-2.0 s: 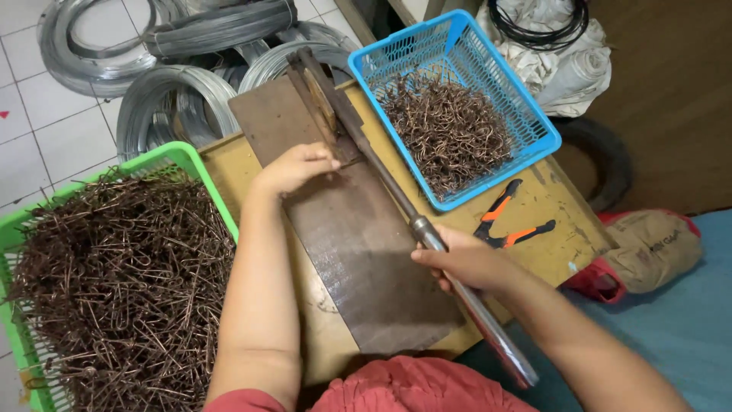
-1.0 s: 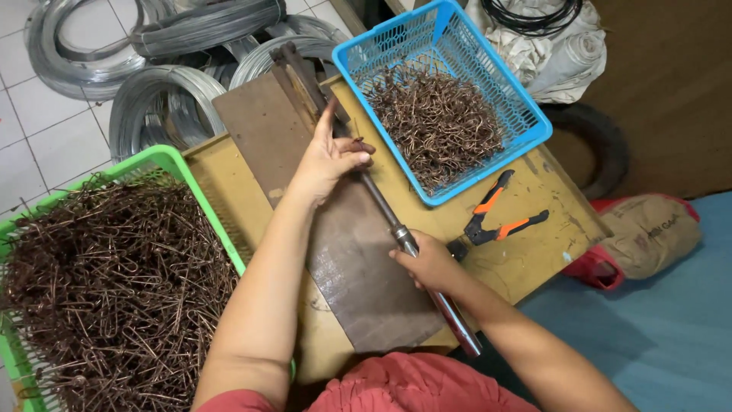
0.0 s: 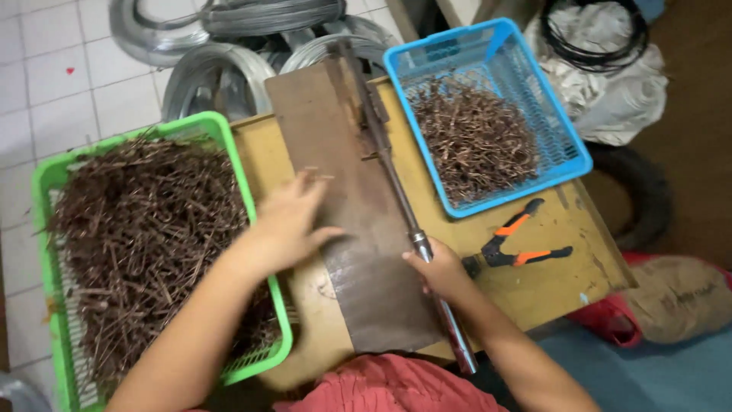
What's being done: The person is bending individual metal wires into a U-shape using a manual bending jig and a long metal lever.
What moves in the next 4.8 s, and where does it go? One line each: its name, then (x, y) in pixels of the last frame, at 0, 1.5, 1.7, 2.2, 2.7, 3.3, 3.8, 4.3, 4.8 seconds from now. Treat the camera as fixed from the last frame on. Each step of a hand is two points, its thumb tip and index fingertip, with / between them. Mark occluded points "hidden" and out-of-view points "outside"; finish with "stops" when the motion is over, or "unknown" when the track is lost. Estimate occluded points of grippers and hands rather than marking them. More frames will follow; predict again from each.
long metal lever with chrome handle: (419, 238) (422, 236) (422, 235) (421, 235) (430, 212) (430, 205) (429, 201) (431, 204) (429, 223)
copper-colored looped wire: hidden (213, 209) (215, 209) (236, 201) (293, 172) (310, 169) (340, 109) (348, 117) (354, 117)
left hand: (345, 236)/(333, 185) (203, 210)/(201, 199) (205, 209)/(199, 202) (231, 206)/(223, 201) (282, 183)/(288, 176) (308, 170)/(303, 176) (323, 117)/(338, 108) (338, 120)/(346, 112) (351, 127)/(345, 105)
right hand: (407, 254)/(414, 257) (407, 253)/(416, 258) (407, 253)/(417, 258) (407, 253)/(417, 247) (419, 238)/(430, 235) (426, 227)/(429, 227) (428, 224)/(430, 217) (428, 231)/(424, 223) (422, 248)/(421, 238)

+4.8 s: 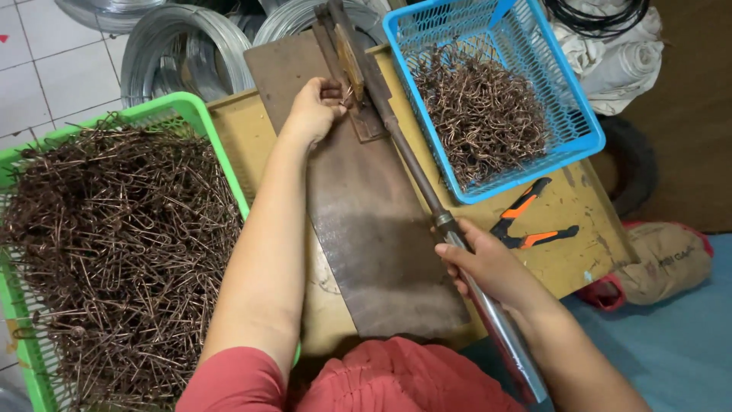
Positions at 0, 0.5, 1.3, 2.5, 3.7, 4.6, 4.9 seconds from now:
long metal lever with chrome handle: (444, 221) (445, 212) (433, 226) (422, 232) (416, 214) (418, 223) (419, 221)
left hand: (347, 110)/(338, 85) (348, 101)/(347, 92) (345, 101)/(345, 94) (440, 158)/(461, 136) (454, 209)/(478, 178) (444, 209)/(470, 180) (445, 211)/(469, 182)
right hand: (438, 250)/(435, 237) (447, 243)/(435, 229) (426, 244)/(423, 238) (422, 254)/(432, 201) (421, 252)/(425, 201) (426, 253)/(423, 206) (425, 247)/(424, 199)

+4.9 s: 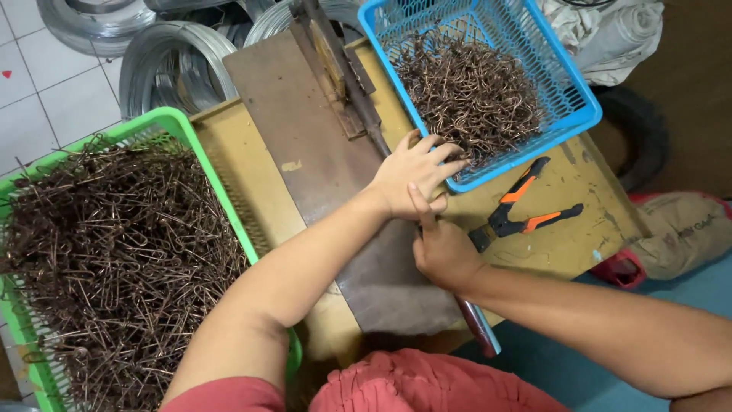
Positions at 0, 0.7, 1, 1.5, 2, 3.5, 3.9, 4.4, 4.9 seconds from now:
long metal lever with chrome handle: (415, 211) (420, 219) (420, 216) (429, 209) (434, 183) (412, 220) (418, 232) (420, 218) (419, 217)
copper-colored looped wire: (347, 95) (347, 95) (341, 93) (337, 92) (336, 98) (453, 93) hidden hidden hidden
left hand: (441, 198)/(463, 166) (313, 94)/(295, 71) (326, 93)/(321, 98) (328, 93)/(325, 95) (331, 102)/(328, 105) (462, 102)/(449, 99) (431, 223)/(426, 206) (185, 244)/(181, 222) (223, 234)/(219, 214)
right hand: (424, 237)/(417, 188) (415, 231)/(423, 180) (411, 234)/(424, 181) (416, 230)/(421, 181) (426, 212)/(429, 145) (404, 237)/(408, 195) (401, 237)/(412, 198) (409, 234)/(416, 198) (411, 234)/(416, 201)

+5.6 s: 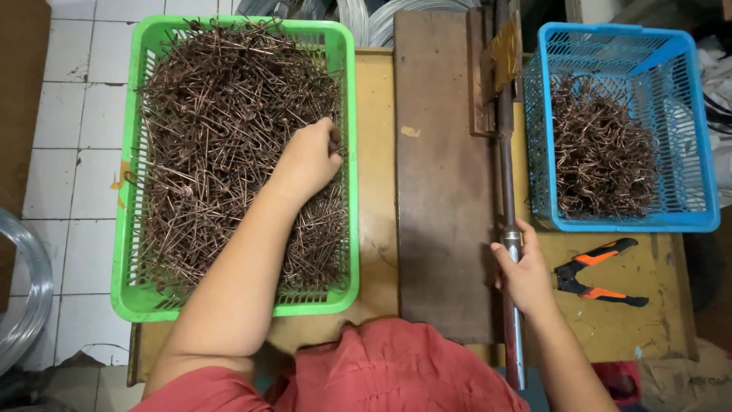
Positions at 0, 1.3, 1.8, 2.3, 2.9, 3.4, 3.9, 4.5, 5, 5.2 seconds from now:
long metal lever with chrome handle: (511, 237) (510, 235) (509, 234) (573, 201) (566, 205) (536, 221) (526, 225) (531, 226) (523, 226) (520, 223)
copper-colored looped wire: hidden (336, 131) (329, 100) (445, 81) (466, 85) (487, 83) (494, 83) (514, 83) stops
left hand: (334, 160)/(337, 146) (336, 126)/(335, 125) (332, 106)/(328, 95) (438, 66)/(422, 70) (457, 75)/(442, 79) (486, 75)/(477, 78) (485, 77)/(477, 79) (553, 137)/(577, 119) (572, 218)/(575, 204) (571, 219)/(577, 204)
right hand: (497, 246)/(512, 221) (495, 246)/(504, 224) (496, 245)/(510, 220) (562, 218)/(586, 166) (551, 223)/(573, 172) (521, 240)/(552, 190) (512, 241)/(544, 196) (515, 242)/(580, 194) (508, 257)/(545, 194) (509, 250)/(533, 192)

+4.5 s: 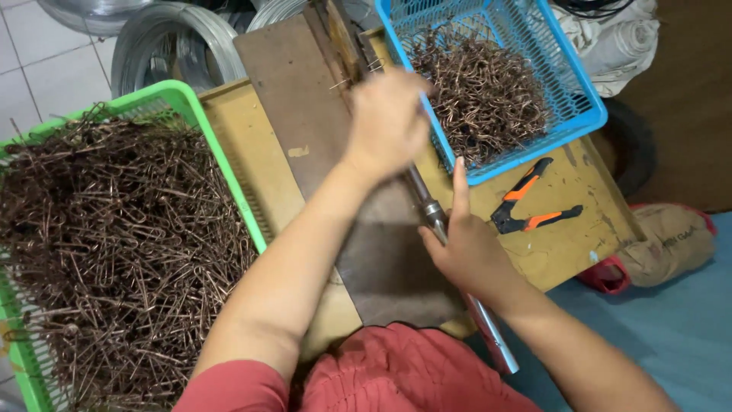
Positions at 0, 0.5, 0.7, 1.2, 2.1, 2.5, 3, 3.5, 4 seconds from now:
long metal lever with chrome handle: (432, 211) (430, 210) (427, 206) (424, 209) (429, 217) (430, 213) (454, 166) (456, 169) (433, 213)
copper-colored looped wire: (355, 77) (355, 77) (355, 77) (355, 77) (355, 77) (349, 84) (343, 82) (351, 107) (362, 121)
left hand: (415, 116)/(429, 90) (471, 181)/(470, 165) (471, 182)/(473, 164) (463, 185)/(469, 159) (361, 111)/(360, 95) (335, 87)/(334, 81) (333, 87)/(336, 83) (349, 117)/(351, 110) (356, 104)/(351, 113)
right hand: (424, 232)/(462, 160) (425, 248)/(432, 174) (426, 238)/(422, 175) (425, 239)/(423, 184) (420, 234)/(446, 171) (416, 231)/(436, 169) (455, 189)/(463, 112) (451, 192)/(459, 118) (419, 231)/(435, 170)

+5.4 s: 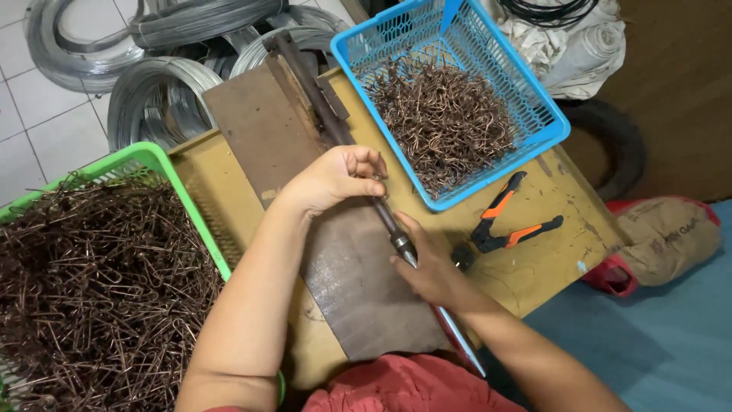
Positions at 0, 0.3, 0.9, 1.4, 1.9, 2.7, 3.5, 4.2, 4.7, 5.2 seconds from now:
long metal lever with chrome handle: (400, 240) (399, 241) (397, 241) (398, 241) (405, 232) (406, 235) (402, 236) (416, 199) (419, 213) (413, 220)
copper-colored looped wire: (380, 179) (386, 190) (436, 143) hidden hidden hidden hidden hidden hidden hidden
copper-colored looped wire: hidden hidden hidden hidden hidden (176, 263) (249, 230) (309, 116) (321, 111) (323, 105)
left hand: (385, 190)/(386, 172) (393, 185)/(400, 161) (439, 162)/(441, 122) (380, 226)/(364, 163) (200, 274)/(191, 245) (185, 273)/(159, 243) (240, 244)/(247, 229) (300, 120)/(295, 114) (314, 114)/(308, 111) (311, 113)/(301, 101)
right hand: (388, 260)/(391, 212) (391, 257)/(393, 214) (389, 256)/(389, 221) (389, 260)/(391, 223) (396, 250)/(400, 215) (398, 252)/(399, 222) (396, 255)/(398, 214) (410, 226)/(405, 169) (414, 246)/(414, 191) (407, 248)/(411, 197)

